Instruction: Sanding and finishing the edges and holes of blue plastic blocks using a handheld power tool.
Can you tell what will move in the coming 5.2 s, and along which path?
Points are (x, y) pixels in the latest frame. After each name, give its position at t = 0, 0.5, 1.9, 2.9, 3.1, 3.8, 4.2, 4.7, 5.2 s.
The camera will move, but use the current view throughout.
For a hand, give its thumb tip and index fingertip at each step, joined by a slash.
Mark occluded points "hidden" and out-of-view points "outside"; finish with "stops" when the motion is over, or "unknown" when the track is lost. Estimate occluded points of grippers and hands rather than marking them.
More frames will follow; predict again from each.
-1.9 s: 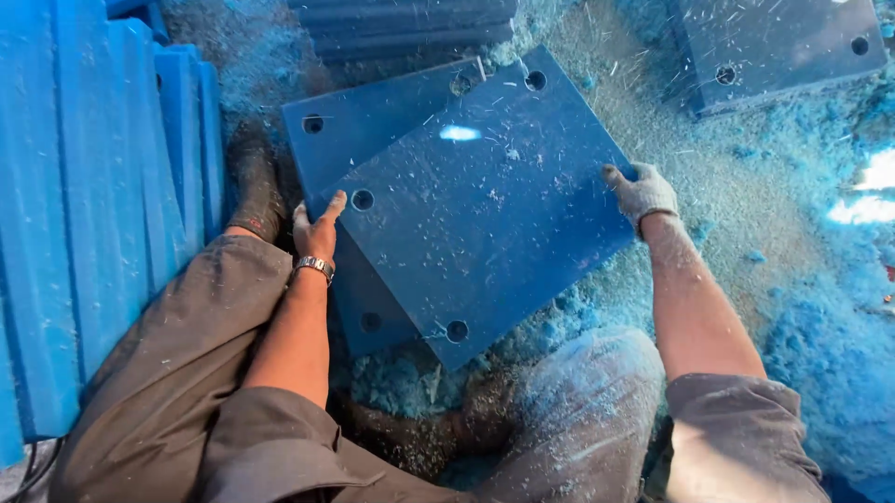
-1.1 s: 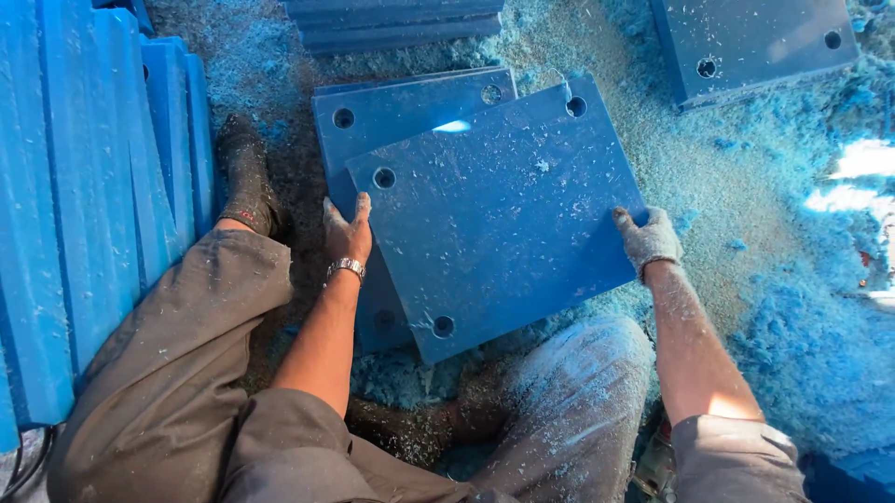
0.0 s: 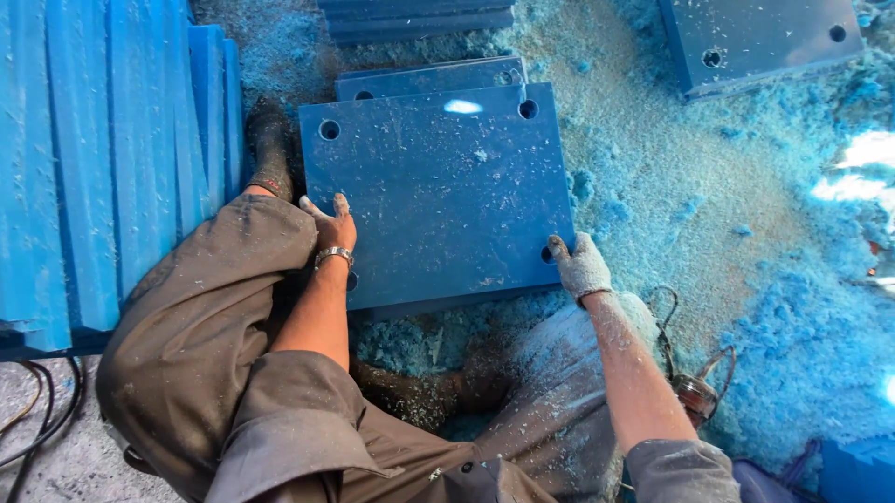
blue plastic plate with four holes: (436, 197) (454, 190) (451, 166) (458, 195) (459, 198) (476, 171) (476, 171) (454, 163) (456, 157)
corded handheld trim router: (692, 401) (692, 401) (692, 401) (692, 401) (692, 401) (692, 401) (714, 387) (697, 390) (830, 401)
left hand: (339, 194)/(298, 196) (451, 227)/(428, 190) (558, 8)/(547, 23) (413, 307)/(452, 251) (413, 307)/(453, 252) (491, 280)/(502, 252) (545, 278)/(558, 248) (544, 263)/(556, 240) (543, 264)/(557, 241)
right hand: (551, 239)/(571, 247) (559, 232)/(579, 229) (543, 198)/(583, 185) (562, 250)/(576, 232) (561, 255)/(578, 242) (682, 285)/(719, 272) (687, 403)/(696, 404) (677, 382)/(688, 394) (830, 409)/(789, 359)

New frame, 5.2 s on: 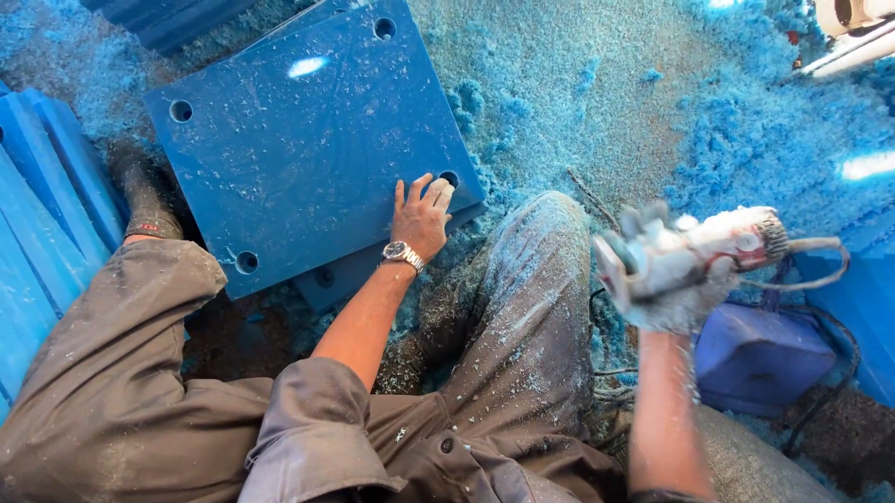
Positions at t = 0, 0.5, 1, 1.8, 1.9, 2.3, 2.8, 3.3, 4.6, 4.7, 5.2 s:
corded handheld trim router: (692, 257) (535, 199) (532, 188) (547, 181) (547, 176) (538, 179) (510, 191) stops
left hand: (447, 216)/(450, 188) (493, 190)/(479, 164) (553, 213)/(555, 143) (469, 188)/(450, 157) (453, 228)/(438, 189) (448, 212)/(444, 186) (478, 234)/(447, 175) (478, 230)/(455, 184) stops
right hand: (717, 260)/(677, 224) (536, 208)/(535, 164) (534, 200)/(545, 162) (520, 185)/(542, 151) (518, 184)/(543, 148) (505, 186)/(525, 157) (484, 183)/(497, 166) (492, 201)/(506, 177) (483, 215)/(500, 181) (483, 215)/(499, 182) (491, 217)/(500, 186)

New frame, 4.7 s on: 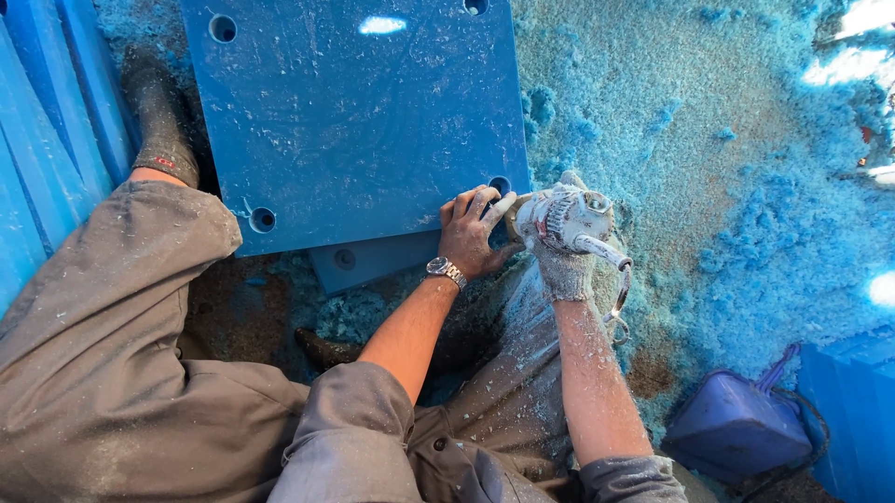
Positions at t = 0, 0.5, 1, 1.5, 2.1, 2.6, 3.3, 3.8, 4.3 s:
corded handheld trim router: (562, 219) (563, 217) (565, 217) (565, 214) (568, 213) (567, 208) (569, 204) (569, 199) (568, 192)
right hand: (528, 235)/(554, 205) (535, 239)/(555, 210) (539, 223)/(552, 194) (560, 197)/(555, 196) (545, 208)/(544, 206) (532, 218)/(552, 199) (526, 213)/(555, 184) (529, 207)/(557, 177) (532, 196)/(556, 167)

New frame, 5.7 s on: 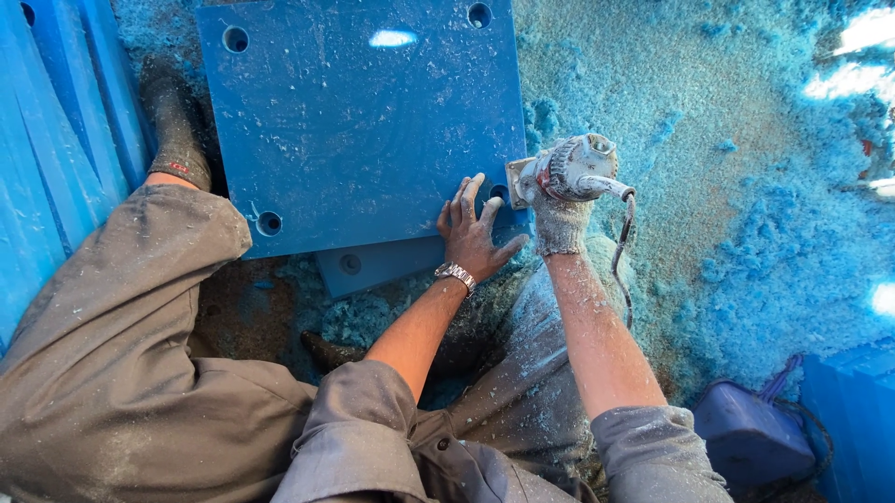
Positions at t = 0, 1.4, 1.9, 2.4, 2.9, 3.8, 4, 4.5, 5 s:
corded handheld trim router: (569, 169) (567, 147) (567, 136) (568, 126) (566, 118) (567, 99) (568, 96) (568, 91) (568, 83)
right hand: (524, 185)/(550, 159) (522, 164)/(546, 142) (522, 156)/(551, 132) (520, 146)/(551, 118) (519, 137)/(548, 114) (521, 120)/(553, 97) (521, 116)/(553, 94) (521, 114)/(557, 92) (521, 105)/(555, 82)

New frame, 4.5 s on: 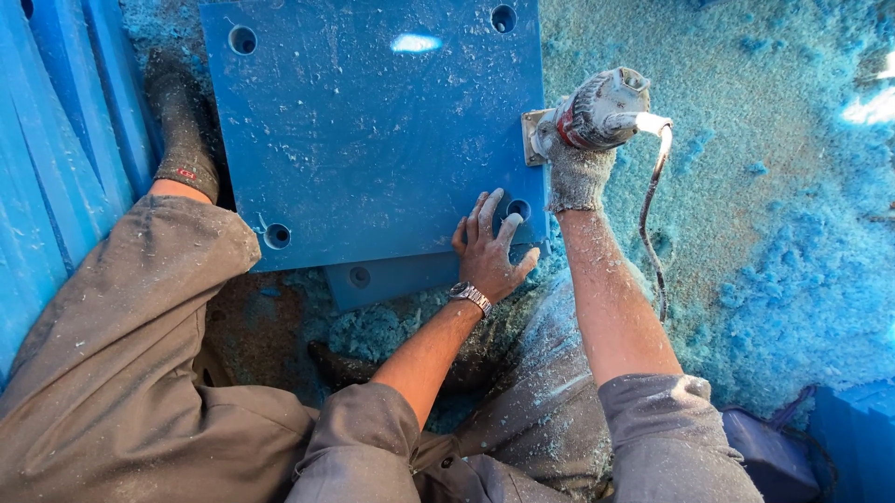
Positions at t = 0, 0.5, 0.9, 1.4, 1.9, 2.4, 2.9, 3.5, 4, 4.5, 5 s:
corded handheld trim router: (596, 113) (596, 105) (597, 98) (598, 88) (598, 78) (600, 68) (601, 58) (602, 47) (601, 36) (603, 24) (604, 14)
right hand: (545, 135)/(584, 113) (545, 125)/(582, 103) (545, 117)/(581, 94) (547, 107)/(584, 86) (547, 100)/(584, 78) (549, 88)/(586, 67) (549, 81)/(585, 60) (549, 69)/(587, 51) (547, 59)/(585, 40) (549, 49)/(591, 28) (548, 38)/(587, 16)

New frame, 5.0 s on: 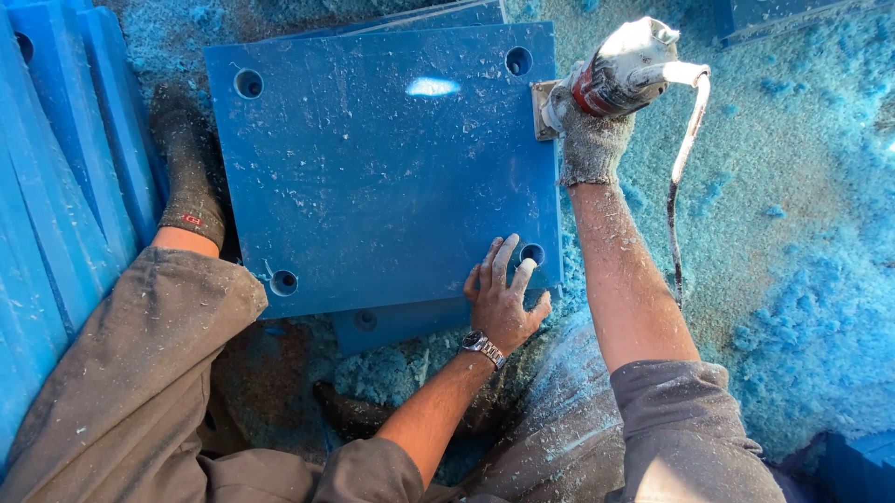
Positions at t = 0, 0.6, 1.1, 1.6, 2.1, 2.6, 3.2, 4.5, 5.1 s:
blue plastic plate with four holes: (393, 169) (394, 169) (395, 169) (396, 166) (395, 166) (391, 174) (387, 177) (395, 180) (394, 209)
corded handheld trim router: (615, 74) (617, 65) (617, 55) (620, 46) (620, 36) (612, 68) (604, 229) (611, 210) (595, 236)
left hand: (545, 295)/(531, 265) (542, 294)/(532, 266) (543, 293)/(533, 264) (543, 293)/(535, 262) (541, 291)/(534, 260) (541, 297)/(533, 265) (537, 296)/(531, 267) (534, 302)/(535, 270) (525, 351)/(520, 316)
right hand: (559, 95)/(597, 73) (560, 85)/(602, 64) (561, 76)/(601, 51) (564, 68)/(604, 44) (563, 57)/(601, 36) (557, 93)/(596, 65) (553, 237)/(585, 218) (561, 218)/(586, 195) (550, 249)/(573, 220)

